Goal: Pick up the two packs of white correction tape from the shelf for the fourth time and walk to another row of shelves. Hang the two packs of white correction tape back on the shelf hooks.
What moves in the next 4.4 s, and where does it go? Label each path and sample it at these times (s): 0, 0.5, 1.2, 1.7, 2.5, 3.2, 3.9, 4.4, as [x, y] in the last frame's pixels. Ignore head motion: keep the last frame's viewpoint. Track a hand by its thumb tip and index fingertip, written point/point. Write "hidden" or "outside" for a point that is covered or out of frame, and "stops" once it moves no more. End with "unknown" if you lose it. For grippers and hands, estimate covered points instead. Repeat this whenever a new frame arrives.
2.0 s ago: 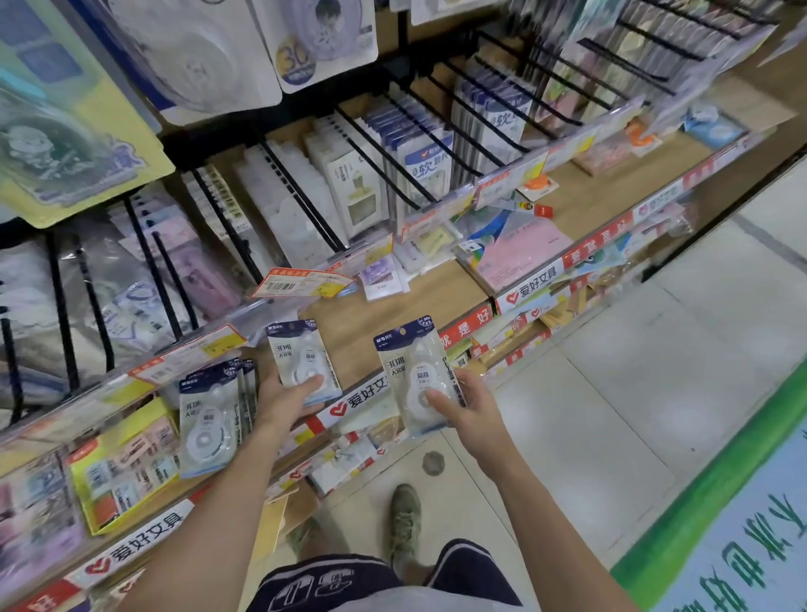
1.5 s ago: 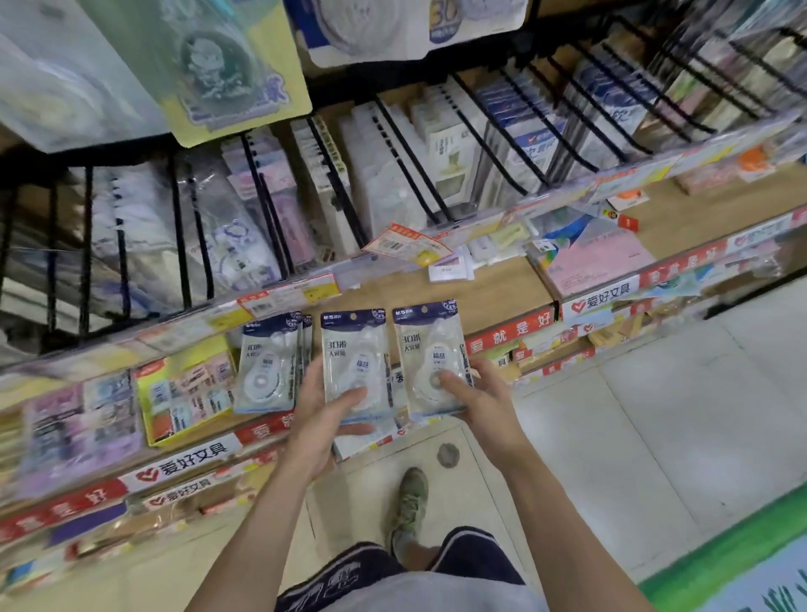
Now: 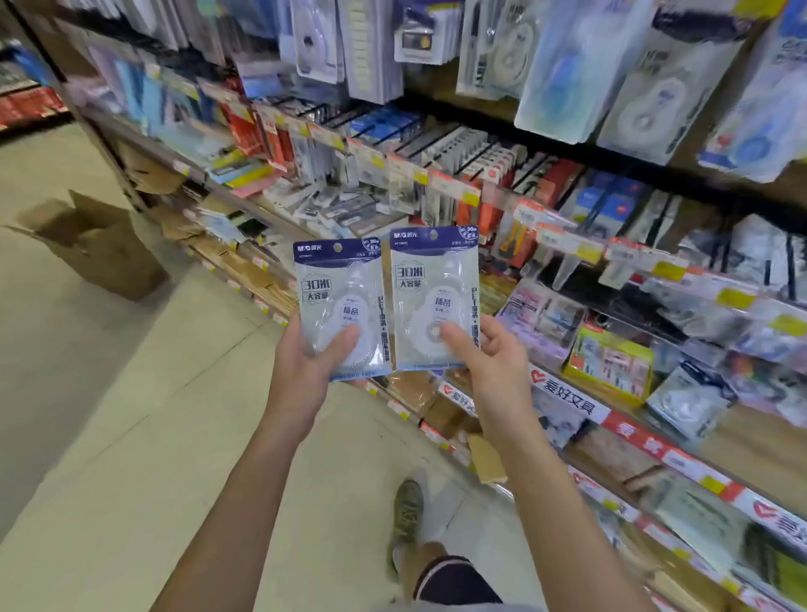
white correction tape pack: [435, 298] [428, 149] [462, 89] [476, 67] [475, 39] [475, 70] [473, 43] [467, 40]
white correction tape pack: [342, 309] [350, 158] [390, 97] [403, 83] [425, 66] stops
left hand: [356, 330]/[341, 296] [362, 176]/[346, 150] [394, 113]/[389, 96] [401, 101]/[404, 85] [424, 85]/[427, 57] [424, 74]/[420, 45] [420, 77]/[420, 49] [425, 79]/[423, 54]
right hand: [445, 326]/[444, 315] [431, 178]/[433, 167] [457, 114]/[464, 104] [459, 87]/[475, 89] [467, 55]/[480, 53] [469, 88]/[481, 80] [475, 50]/[481, 49] [461, 55]/[470, 57]

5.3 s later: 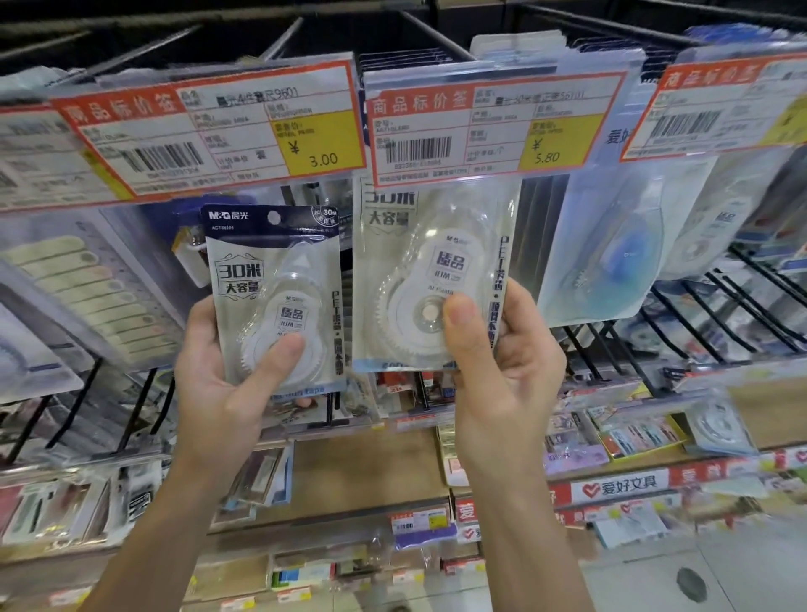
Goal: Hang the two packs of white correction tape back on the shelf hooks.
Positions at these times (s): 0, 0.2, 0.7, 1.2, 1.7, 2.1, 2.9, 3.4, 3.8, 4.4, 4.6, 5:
white correction tape pack: [432, 255] [424, 247] [424, 267] [418, 288] [406, 297] [394, 261] [421, 271] [413, 243] [410, 233] [412, 200] [414, 203] [417, 207]
white correction tape pack: [277, 303] [272, 302] [267, 295] [269, 304] [261, 315] [268, 313] [270, 318] [271, 315] [257, 320] [256, 316] [259, 323] [247, 348]
left hand: [302, 329]/[257, 287] [292, 333]/[252, 285] [285, 333]/[251, 292] [285, 342]/[250, 295] [282, 351]/[242, 303] [283, 351]/[244, 297] [284, 352]/[249, 301] [285, 350]/[253, 299] [270, 355]/[236, 306] [265, 356]/[235, 304] [269, 366]/[237, 309] [261, 393]/[229, 340]
right hand: [462, 303]/[452, 273] [457, 304]/[450, 273] [476, 316]/[468, 288] [485, 329]/[476, 299] [486, 338]/[476, 312] [476, 292]/[468, 277] [482, 316]/[478, 291] [462, 300]/[452, 288] [425, 273]/[437, 278] [419, 224]/[446, 236] [424, 219]/[441, 231] [422, 214]/[437, 228]

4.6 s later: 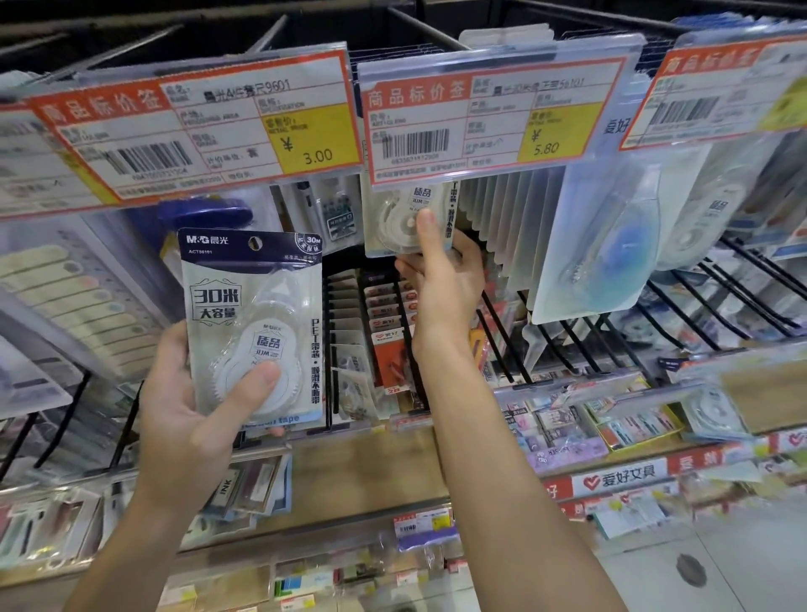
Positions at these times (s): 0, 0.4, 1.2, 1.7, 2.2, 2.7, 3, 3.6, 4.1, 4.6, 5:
white correction tape pack: [410, 199] [413, 203] [453, 210] [453, 210] hidden hidden hidden hidden hidden hidden hidden
white correction tape pack: [253, 328] [243, 351] [329, 393] [384, 398] [407, 295] [415, 283] [418, 250] [410, 238] [404, 210] [399, 197] [414, 193]
left hand: [265, 371]/[230, 314] [259, 400]/[223, 347] [370, 448]/[315, 404] [437, 475]/[373, 405] [454, 347]/[409, 280] [465, 323]/[416, 264] [467, 273]/[407, 212] [439, 261]/[400, 237] [422, 228]/[390, 240] [424, 212]/[386, 219] [424, 297]/[364, 279]
right hand: [418, 217]/[434, 228] [416, 211]/[431, 225] [472, 344]/[479, 335] [495, 353]/[526, 378] [497, 352]/[524, 375] [507, 354]/[511, 362] [500, 352]/[524, 374] [503, 352]/[536, 385] [505, 354]/[531, 383] [518, 358]/[512, 358] [510, 354]/[523, 362]

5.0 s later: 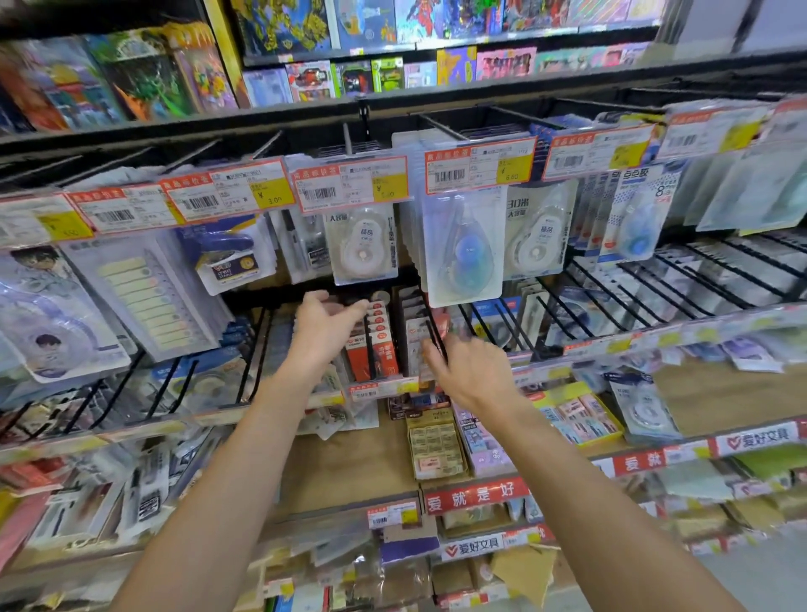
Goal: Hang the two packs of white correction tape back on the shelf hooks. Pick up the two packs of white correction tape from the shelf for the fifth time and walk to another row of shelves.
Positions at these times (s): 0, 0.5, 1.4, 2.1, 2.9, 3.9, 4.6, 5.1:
white correction tape pack: [643, 405] [643, 405] [643, 405] [643, 405] [643, 405] [717, 411] [806, 417] outside
white correction tape pack: hidden hidden hidden hidden hidden [662, 393] [653, 403] [690, 395]
left hand: [366, 296]/[330, 290] [418, 436]/[409, 399] [665, 573]/[651, 547] [724, 477]/[700, 457] [609, 426]/[592, 411] [659, 419]/[636, 416] [659, 394]/[616, 406] [690, 385]/[650, 381]
right hand: [428, 336]/[447, 349] [464, 446]/[477, 404] outside/[756, 609] outside [664, 395]/[670, 396] [722, 418]/[727, 415] outside outside

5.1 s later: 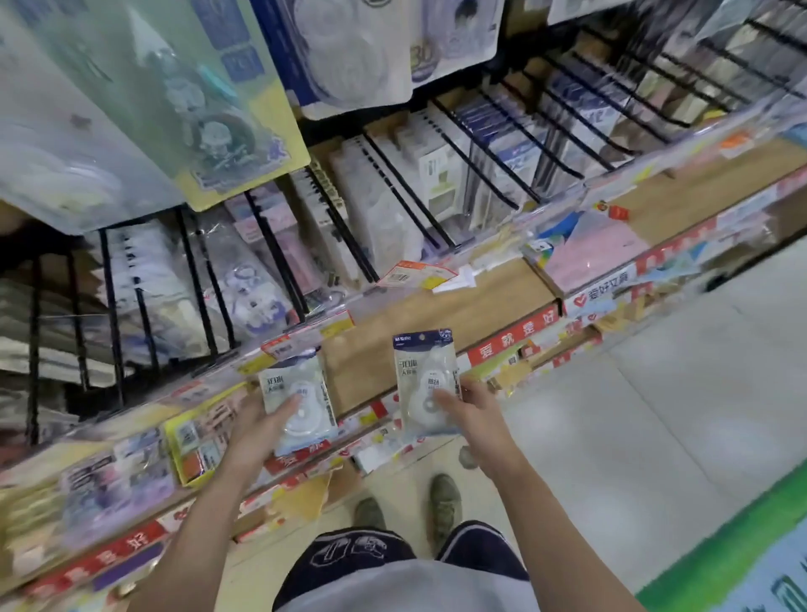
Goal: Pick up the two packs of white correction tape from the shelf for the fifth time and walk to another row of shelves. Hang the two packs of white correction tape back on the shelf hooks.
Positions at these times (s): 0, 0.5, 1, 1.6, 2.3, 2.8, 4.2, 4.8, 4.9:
white correction tape pack: [427, 384] [331, 439] outside outside hidden hidden hidden hidden outside
white correction tape pack: [298, 403] [243, 488] outside hidden hidden outside outside outside outside
left hand: [305, 384]/[284, 372] [253, 487]/[241, 465] outside unknown
right hand: [435, 390]/[438, 385] [342, 442]/[346, 441] outside outside outside outside unknown

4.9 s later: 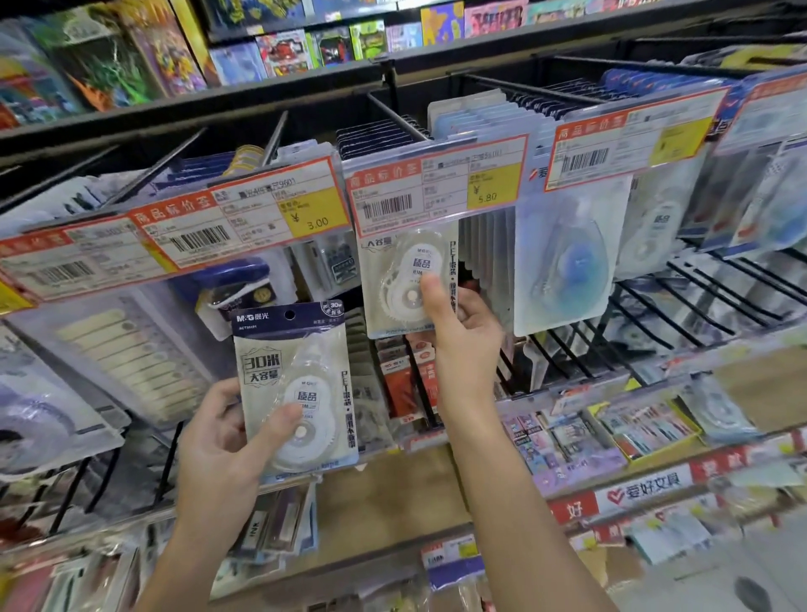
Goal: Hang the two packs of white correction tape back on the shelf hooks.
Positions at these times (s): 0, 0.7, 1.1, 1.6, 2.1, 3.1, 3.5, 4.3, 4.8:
white correction tape pack: [296, 390] [299, 394] [312, 401] [343, 406] [380, 385] [417, 330] [421, 313] [409, 319] [422, 279]
left hand: [296, 410]/[278, 383] [301, 417]/[282, 387] [311, 433]/[299, 397] [352, 439]/[328, 397] [391, 418]/[366, 376] [415, 345]/[392, 308] [419, 319]/[395, 283] [412, 320]/[394, 298] [420, 265]/[403, 245]
right hand: [422, 273]/[423, 291] [420, 261]/[433, 278] [417, 260]/[429, 275] [428, 341]/[441, 336] [470, 374]/[503, 356] [476, 375]/[501, 354] [481, 375]/[505, 349] [478, 375]/[503, 351] [480, 376]/[502, 361]

